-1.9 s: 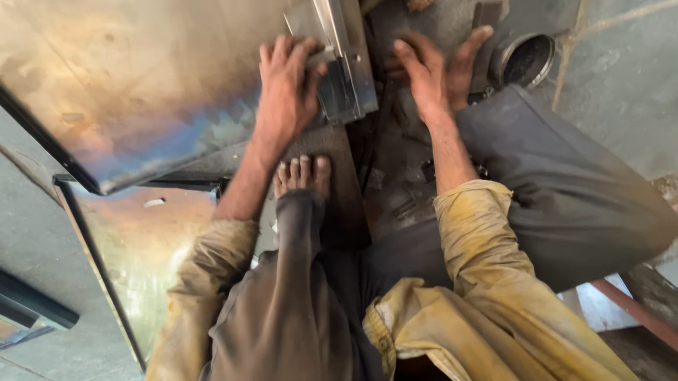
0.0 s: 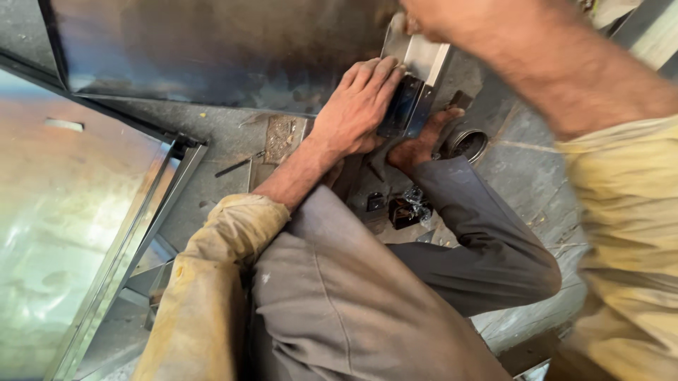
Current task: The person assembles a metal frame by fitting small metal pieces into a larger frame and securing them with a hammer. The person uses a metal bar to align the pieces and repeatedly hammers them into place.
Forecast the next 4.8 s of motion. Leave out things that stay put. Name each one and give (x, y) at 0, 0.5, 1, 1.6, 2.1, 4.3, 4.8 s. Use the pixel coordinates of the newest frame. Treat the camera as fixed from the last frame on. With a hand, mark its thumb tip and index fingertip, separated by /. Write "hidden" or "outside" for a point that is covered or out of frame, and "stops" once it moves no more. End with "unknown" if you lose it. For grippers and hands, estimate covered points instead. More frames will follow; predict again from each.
ball-peen hammer: hidden hidden hidden (420, 224) (414, 171) (364, 246) (364, 246)
left hand: (372, 143)/(394, 66) (372, 143)/(396, 74) (383, 148)/(382, 66) (387, 120)/(377, 66) (381, 119)/(371, 53) (364, 142)/(365, 68) (360, 145)/(365, 68)

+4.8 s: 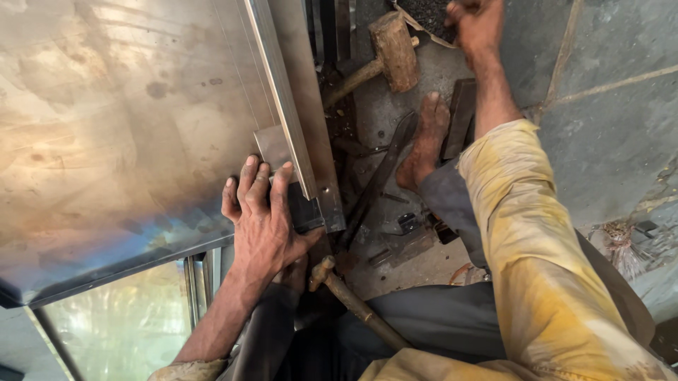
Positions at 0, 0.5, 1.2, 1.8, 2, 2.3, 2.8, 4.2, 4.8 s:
large sheet metal panel with frame edge: (148, 127) (148, 127) (120, 142) (143, 153) (151, 143) (148, 143) (150, 147) (150, 239) (150, 239)
ball-peen hammer: (358, 307) (358, 307) (358, 307) (358, 307) (358, 307) (358, 307) (358, 307) (314, 293) (315, 277)
small bent metal plate: (275, 148) (275, 148) (292, 155) (295, 157) hidden hidden hidden (327, 135) (327, 135)
left hand: (320, 232)/(286, 168) (335, 234)/(290, 163) (331, 223)/(292, 178) (328, 227)/(301, 173) (341, 249)/(302, 175) (352, 254)/(295, 179) (339, 229)/(283, 159) (326, 218)/(292, 194) (330, 220)/(297, 196)
right hand: (451, 6)/(455, 8) (518, 3)/outside (379, 146)/(371, 136) (363, 148)/(361, 138) (332, 131)/(332, 119) (303, 118)/(306, 102) (337, 141)/(344, 115) (316, 286)/(331, 267) (318, 268)/(325, 246)

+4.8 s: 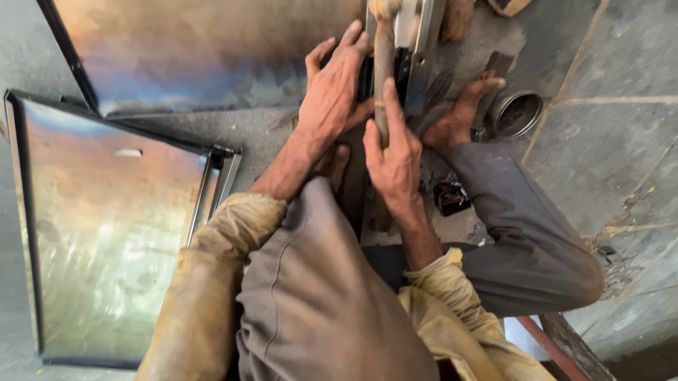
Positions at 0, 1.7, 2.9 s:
ball-peen hammer: (383, 95) (388, 209) (388, 209)
left hand: (381, 95)/(369, 44) (389, 84)/(370, 30) (391, 83)/(375, 28)
right hand: (372, 119)/(394, 77) outside (450, 137)/(436, 134)

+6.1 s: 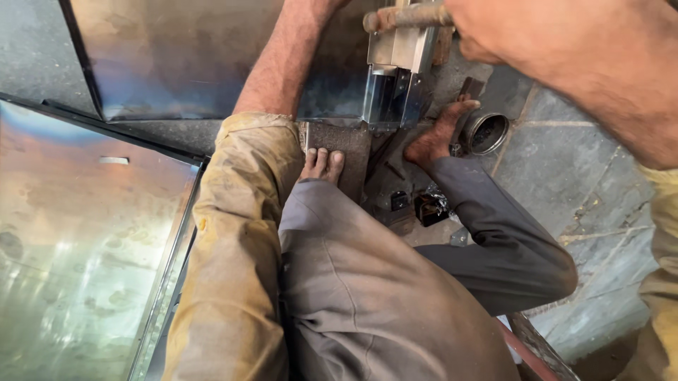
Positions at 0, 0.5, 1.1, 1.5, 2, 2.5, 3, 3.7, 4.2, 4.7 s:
large sheet metal panel with frame edge: (217, 58) (217, 58) (212, 25) outside outside outside outside outside outside (363, 5)
ball-peen hammer: hidden hidden (376, 232) (366, 222) (378, 253) (379, 257) (393, 247) stops
small bent metal plate: hidden hidden hidden hidden hidden hidden outside (431, 67) (408, 87) (394, 89)

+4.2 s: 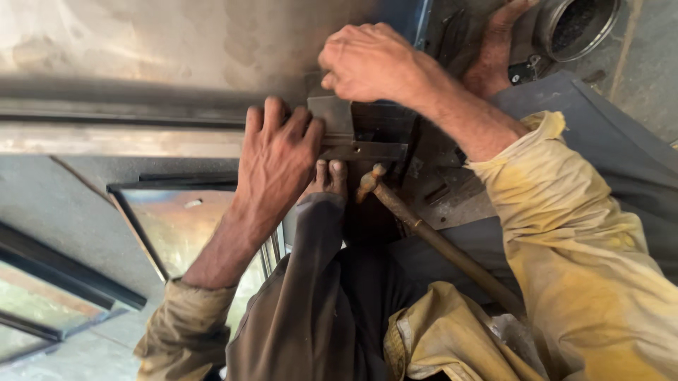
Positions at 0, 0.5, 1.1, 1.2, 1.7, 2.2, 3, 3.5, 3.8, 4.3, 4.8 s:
large sheet metal panel with frame edge: (201, 69) (215, 73) (221, 79) (226, 78) (226, 75) (207, 71) (169, 85) (172, 92) (174, 96) (177, 103) (267, 98)
ball-peen hammer: (432, 238) (432, 238) (432, 238) (432, 238) (432, 238) (432, 238) (432, 238) (432, 238) (432, 238) (440, 237) (472, 120)
small bent metal plate: (331, 110) (324, 110) (322, 110) (322, 109) (330, 94) (326, 97) (291, 68) (295, 70) (298, 71) (302, 73) (292, 74)
left hand: (308, 147)/(313, 124) (308, 147)/(316, 124) (309, 148)/(315, 129) (311, 147)/(314, 130) (392, 189)/(386, 122) (310, 128)/(309, 123) (313, 122)/(281, 90) unknown
right hand: (330, 84)/(345, 78) (326, 87)/(342, 82) (330, 109)/(337, 83) (333, 109)/(333, 84) (416, 135)/(393, 140) (435, 162)/(425, 157) (373, 125)/(369, 114) (342, 84)/(341, 84) (331, 82)/(339, 79) (416, 246)/(424, 235) (458, 142)/(474, 114)

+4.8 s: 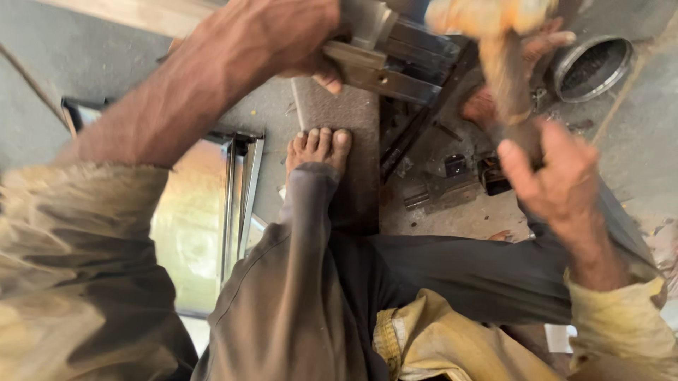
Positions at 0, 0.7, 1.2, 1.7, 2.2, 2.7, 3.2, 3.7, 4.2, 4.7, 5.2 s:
large sheet metal panel with frame edge: (344, 37) (339, 36) (346, 35) (231, 1) (212, 4) (216, 6) (341, 30) (362, 26) (373, 16) (327, 51) (327, 51)
ball-peen hammer: (519, 127) (487, 78) (413, 225) (413, 225) (413, 225) (413, 225) (432, 230) (555, 124) (435, 86) (519, 109) (438, 97)
small bent metal plate: (368, 21) (372, 16) (370, 20) (371, 33) (372, 46) (373, 41) (375, 19) (373, 14) (365, 20) (359, 24) (359, 24)
left hand: (332, 81)/(336, 44) (341, 78)/(313, 50) (346, 73)/(324, 48) (340, 83)/(332, 51) (344, 87)/(320, 56) (343, 83)/(329, 59) (339, 79)/(320, 53) (340, 81)/(349, 57) (335, 84)/(337, 54) (344, 22)/outside (332, 161)/(330, 142)
right hand: (502, 144)/(524, 122) (487, 108)/(503, 76) (422, 220)/(421, 209) (466, 30)/(468, 37) (375, 33)/(375, 5) (376, 36)/(381, 10) (424, 250)/(430, 233) (474, 122)/(498, 70) (449, 106)/(444, 56) (499, 138)/(505, 127) (458, 107)/(466, 81)

